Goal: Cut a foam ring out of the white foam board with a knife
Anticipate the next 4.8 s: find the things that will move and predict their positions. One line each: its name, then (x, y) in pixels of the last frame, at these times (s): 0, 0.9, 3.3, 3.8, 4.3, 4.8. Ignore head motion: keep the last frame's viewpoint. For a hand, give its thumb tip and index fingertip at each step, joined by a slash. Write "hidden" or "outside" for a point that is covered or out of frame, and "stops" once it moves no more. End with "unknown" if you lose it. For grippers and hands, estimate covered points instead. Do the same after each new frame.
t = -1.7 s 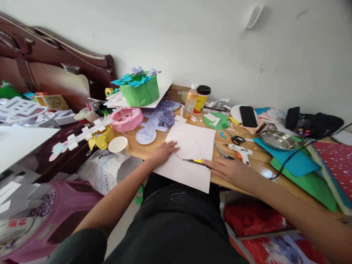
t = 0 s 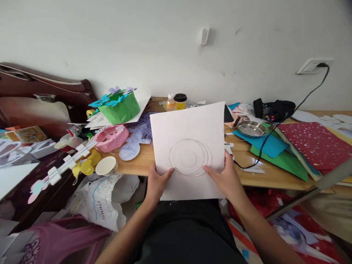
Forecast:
white foam board with drawn circles: (189, 153) (184, 168) (169, 176) (148, 174) (153, 152) (158, 149)
yellow and black utility knife: hidden hidden hidden (193, 152) (198, 170) (192, 174)
left hand: (173, 168)/(163, 163) (160, 184)/(162, 177) unknown

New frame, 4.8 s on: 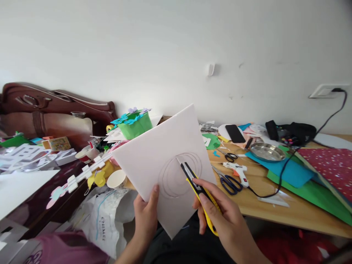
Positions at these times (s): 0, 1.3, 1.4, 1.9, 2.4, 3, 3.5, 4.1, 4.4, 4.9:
white foam board with drawn circles: (168, 166) (172, 170) (171, 171) (183, 185) (187, 195) stops
yellow and black utility knife: (200, 195) (226, 207) (225, 211) (218, 189) (193, 155) (191, 159) (196, 162) (198, 160) (194, 160) (204, 161)
left hand: (156, 185)/(157, 182) (158, 185)/(154, 184) (157, 185)/(153, 183) (165, 180)/(160, 174) (175, 175)/(171, 168) (174, 178)/(165, 165) (173, 177)/(167, 165) (173, 177)/(167, 170) stops
right hand: (202, 194)/(193, 182) (227, 195)/(212, 185) (225, 195)/(211, 186) (226, 179)/(207, 175) (187, 163)/(192, 167) (187, 168)/(191, 171) (190, 169)/(195, 175) (191, 168)/(197, 175) (190, 169)/(194, 173) (194, 168)/(199, 175)

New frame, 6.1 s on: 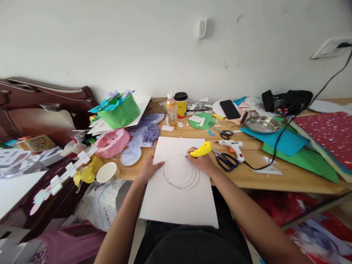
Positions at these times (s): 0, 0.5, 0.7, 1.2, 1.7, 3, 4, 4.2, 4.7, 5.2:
white foam board with drawn circles: (179, 178) (179, 179) (178, 180) (176, 177) (178, 177) (183, 180) (186, 180) stops
yellow and black utility knife: (200, 151) (202, 155) (202, 154) (209, 153) (204, 153) (196, 146) (192, 144) (197, 146) (203, 147) (200, 146)
left hand: (165, 162)/(160, 158) (164, 162)/(161, 159) (163, 163)/(160, 159) (160, 161)/(158, 156) (160, 161)/(158, 156) (165, 164)/(167, 154) stops
right hand: (188, 155)/(188, 156) (192, 154)/(192, 158) (191, 155)/(191, 158) (196, 150)/(193, 156) (188, 152)/(187, 149) (186, 145)/(188, 148) (184, 145)/(190, 152) (189, 144)/(193, 149) (193, 145)/(197, 150) (190, 144)/(194, 148)

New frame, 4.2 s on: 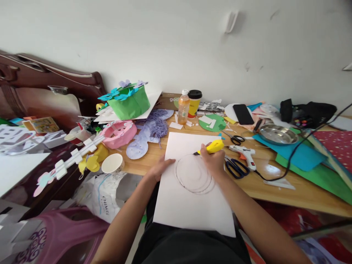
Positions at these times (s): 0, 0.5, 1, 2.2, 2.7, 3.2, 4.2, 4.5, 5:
yellow and black utility knife: (211, 148) (218, 150) (214, 148) (207, 148) (208, 144) (207, 143) (211, 145) stops

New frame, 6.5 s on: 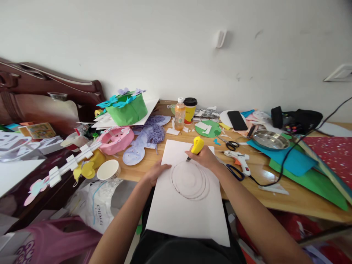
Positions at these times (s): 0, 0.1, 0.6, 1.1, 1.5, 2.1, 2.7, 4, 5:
yellow and black utility knife: hidden (202, 147) (207, 154) (199, 150) (200, 152) (201, 152) (196, 155) (210, 155) (214, 159)

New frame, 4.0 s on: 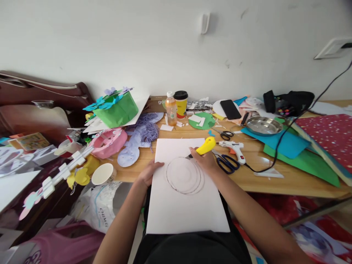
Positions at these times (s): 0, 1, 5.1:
right hand: (190, 149)/(199, 158) (194, 153)/(194, 157) (194, 149)/(190, 157)

